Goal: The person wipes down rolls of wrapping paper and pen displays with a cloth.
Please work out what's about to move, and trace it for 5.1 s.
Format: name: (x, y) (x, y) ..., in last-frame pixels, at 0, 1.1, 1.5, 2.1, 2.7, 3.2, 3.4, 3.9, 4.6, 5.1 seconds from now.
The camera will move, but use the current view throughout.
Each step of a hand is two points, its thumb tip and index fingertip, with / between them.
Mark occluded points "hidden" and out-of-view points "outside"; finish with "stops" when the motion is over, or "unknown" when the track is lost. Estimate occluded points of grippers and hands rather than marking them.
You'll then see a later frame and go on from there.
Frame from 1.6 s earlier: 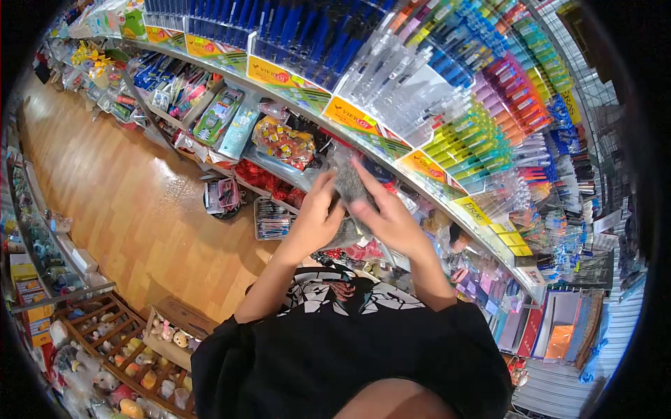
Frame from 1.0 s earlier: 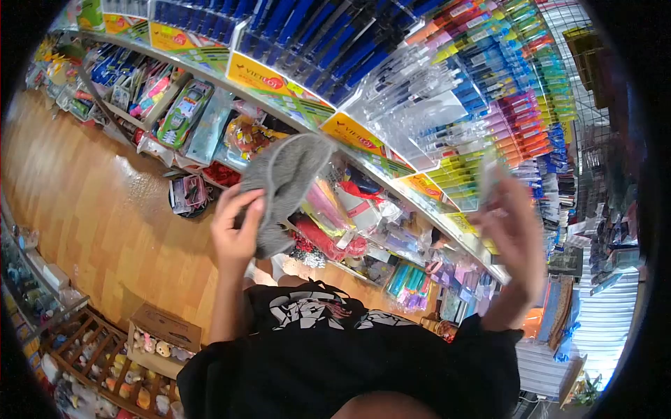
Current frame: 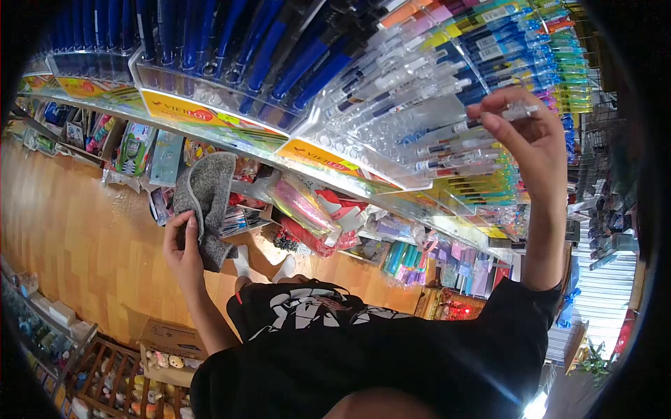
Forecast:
gray cloth: (207, 204) (179, 255) (209, 282) (333, 291) (343, 292) (173, 322) (160, 294) (128, 228) (129, 208) (153, 208)
clear plastic pen: (477, 123) (434, 130) hidden hidden hidden hidden hidden hidden hidden hidden
clear plastic pen: hidden hidden (478, 82) (337, 276) (381, 313) (459, 270) (549, 156) (489, 118) (451, 117) hidden
left hand: (190, 221)/(192, 215) (163, 266)/(155, 251) (189, 292)/(181, 263) (322, 313)/(310, 265) (325, 272)/(337, 265) (145, 317)/(157, 312) (129, 289)/(133, 276) (106, 220)/(113, 214) (106, 201)/(116, 197) (146, 225)/(145, 207)
right hand: (488, 119)/(485, 104) (469, 120)/(473, 102) (556, 80)/(546, 73) (367, 301)/(369, 285) (387, 314)/(387, 309) (482, 278)/(476, 269) (579, 212)/(574, 193) (535, 112)/(527, 114) (489, 94)/(494, 84) (459, 76)/(462, 62)

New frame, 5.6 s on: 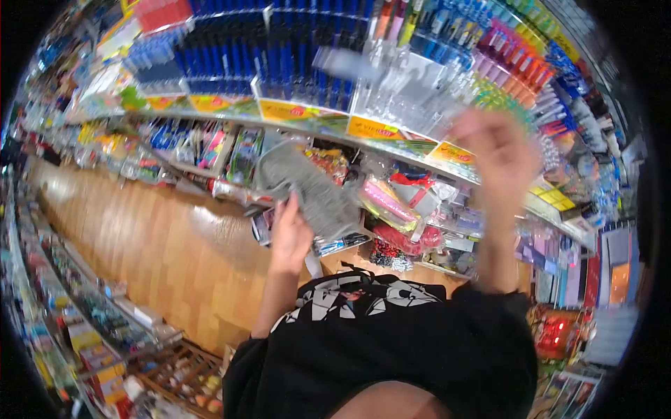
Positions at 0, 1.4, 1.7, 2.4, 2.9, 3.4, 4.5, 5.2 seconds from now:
gray cloth: (307, 189) (325, 234) (208, 244) (210, 237) (215, 234) (237, 215) (356, 198) (325, 191)
clear plastic pen: (383, 79) (354, 250) (469, 160) (439, 67) (427, 81) hidden hidden hidden
clear plastic pen: hidden hidden hidden hidden hidden (382, 63) (334, 168) (358, 223)
left hand: (293, 194)/(295, 181) (292, 225)/(299, 213) (181, 250)/(191, 240) (187, 238)/(194, 234) (191, 233)/(198, 231) (212, 217)/(217, 205) (349, 202)/(345, 184) (309, 195)/(307, 175)
right hand: (462, 123)/(462, 116) (378, 254)/(381, 260) (503, 175)/(505, 165) (460, 40)/(459, 32) (441, 56)/(446, 52) (416, 45)/(401, 28) (378, 226)/(376, 219) (363, 230)/(363, 210)

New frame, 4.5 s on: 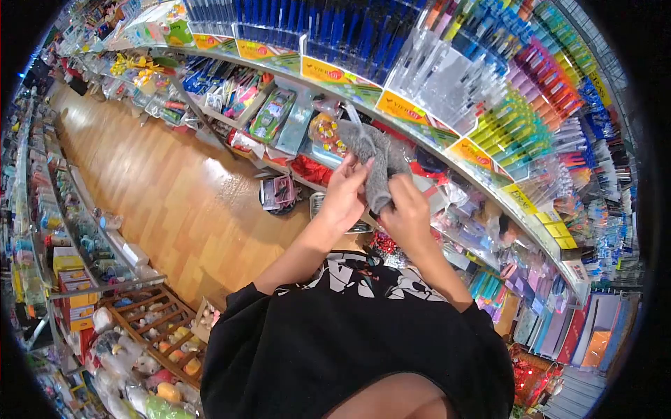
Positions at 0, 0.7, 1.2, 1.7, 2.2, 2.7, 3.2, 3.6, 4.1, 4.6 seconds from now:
gray cloth: (373, 162) (345, 148) (329, 126) (211, 123) (220, 151) (227, 155) (226, 157) (250, 161) (268, 163) (333, 129)
clear plastic pen: (360, 128) (370, 181) (360, 152) (475, 101) (461, 71) (460, 88) hidden hidden hidden hidden
clear plastic pen: hidden hidden hidden hidden hidden hidden (429, 54) (445, 42) (456, 26) (316, 123)
left hand: (366, 163)/(365, 148) (330, 146)/(332, 130) (314, 113)/(320, 106) (203, 124)/(208, 118) (205, 150)/(212, 146) (211, 154)/(218, 151) (206, 154)/(213, 150) (230, 154)/(235, 150) (251, 152)/(255, 151) (316, 134)/(332, 126)
right hand: (387, 195)/(388, 185) (373, 191)/(378, 170) (372, 167)/(367, 144) (500, 118)/(497, 108) (489, 60)/(486, 58) (481, 70)/(479, 66) (460, 26)/(471, 31) (473, 22)/(478, 27) (491, 0)/(494, 8) (346, 161)/(344, 143)

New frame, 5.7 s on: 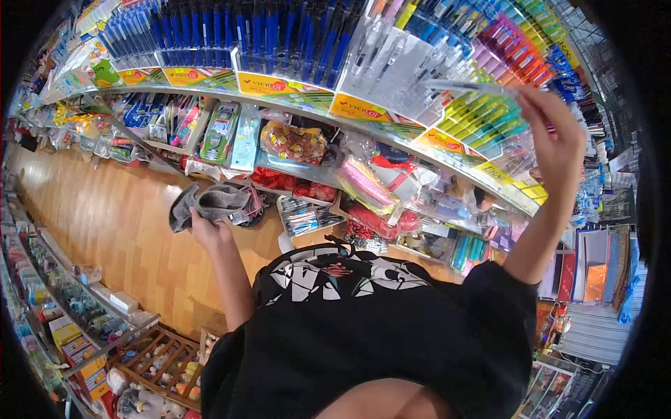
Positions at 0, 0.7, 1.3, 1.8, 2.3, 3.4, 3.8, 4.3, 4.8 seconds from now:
gray cloth: (210, 204) (219, 201) (223, 204) (222, 206) (216, 222) (238, 175) (227, 172) (184, 177) (254, 143)
clear plastic pen: (472, 88) (436, 61) (424, 78) (424, 81) hidden hidden hidden hidden hidden
clear plastic pen: hidden hidden hidden hidden (379, 52) (227, 173) (247, 200) (244, 180) (280, 174)
left hand: (188, 207)/(190, 197) (201, 202)/(205, 195) (204, 207)/(208, 198) (202, 206)/(208, 199) (193, 226)/(197, 217) (261, 195)/(254, 178) (217, 169)/(215, 162) (171, 174)/(178, 162) (247, 150)/(240, 141)
right hand: (527, 107)/(522, 89) (468, 37)/(461, 31) (445, 57)/(444, 52) (438, 57)/(454, 55) (405, 25)/(437, 25) (271, 195)/(269, 178) (254, 207)/(262, 197) (280, 194)/(282, 185) (306, 180)/(317, 171)

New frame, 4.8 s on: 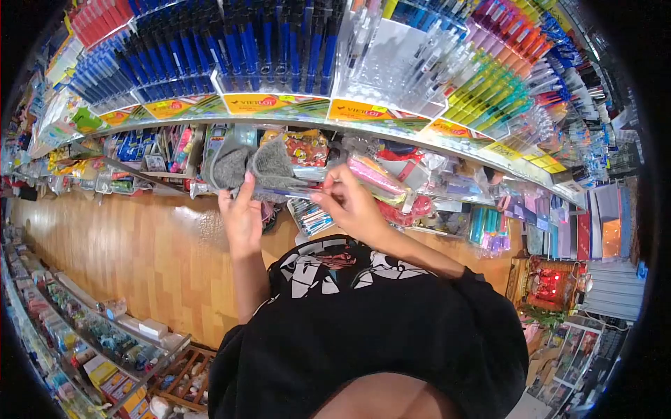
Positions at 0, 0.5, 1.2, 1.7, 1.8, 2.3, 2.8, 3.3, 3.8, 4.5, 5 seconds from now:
gray cloth: (255, 167) (194, 188) (198, 213) (203, 213) (202, 213) (201, 216) (204, 217) (209, 207) (286, 183) (231, 158) (187, 169)
clear plastic pen: (288, 194) (472, 94) (411, 69) (409, 75) (410, 75) hidden hidden hidden hidden hidden hidden
clear plastic pen: hidden hidden hidden hidden hidden hidden hidden (352, 28) (268, 170) (279, 183) (325, 168)
left hand: (249, 176)/(240, 166) (174, 191)/(180, 183) (181, 219)/(184, 214) (185, 220)/(187, 214) (186, 219)/(187, 215) (185, 221)/(186, 216) (188, 223)/(190, 217) (194, 233)/(196, 223) (264, 194)/(276, 176) (228, 157)/(244, 146) (183, 173)/(185, 163)
right hand: (316, 195)/(326, 184) (524, 97)/(519, 82) (445, 46)/(440, 41) (429, 53)/(439, 52) (430, 54)/(439, 51) (439, 62)/(439, 50) (432, 65)/(437, 50) outside (311, 181)/(302, 168) (330, 209)/(328, 200) (377, 174)/(372, 169)

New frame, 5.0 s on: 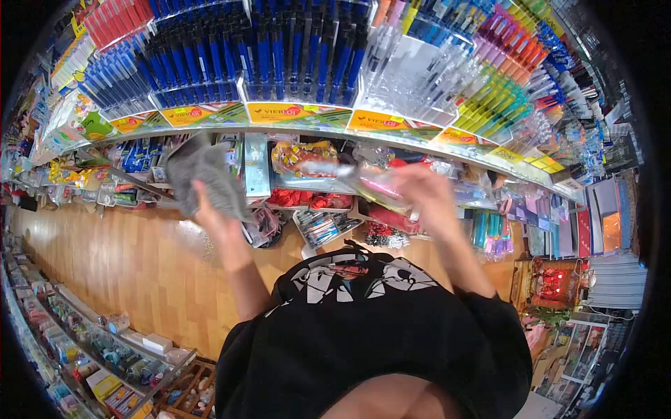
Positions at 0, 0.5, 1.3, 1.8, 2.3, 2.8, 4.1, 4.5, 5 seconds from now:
gray cloth: (206, 178) (215, 197) (203, 222) (211, 221) (219, 224) (234, 216) (261, 213) (185, 220) (195, 207)
clear plastic pen: (351, 175) (449, 81) (428, 77) hidden hidden hidden hidden hidden hidden
clear plastic pen: hidden hidden hidden hidden (374, 48) (416, 21) (310, 205) (481, 55) (422, 56)
left hand: (202, 181)/(203, 171) (203, 197)/(206, 189) (191, 223)/(194, 217) (196, 220)/(203, 210) (197, 230)/(201, 215) (223, 219)/(227, 209) (259, 218)/(239, 193) (181, 223)/(172, 218) (190, 207)/(185, 201)
right hand: (401, 179)/(395, 175) (493, 70)/(487, 62) (453, 59)/(447, 54) (452, 66)/(444, 59) (397, 35)/(386, 16) outside (347, 203)/(337, 196) (528, 64)/(521, 50) (448, 19)/(447, 18)

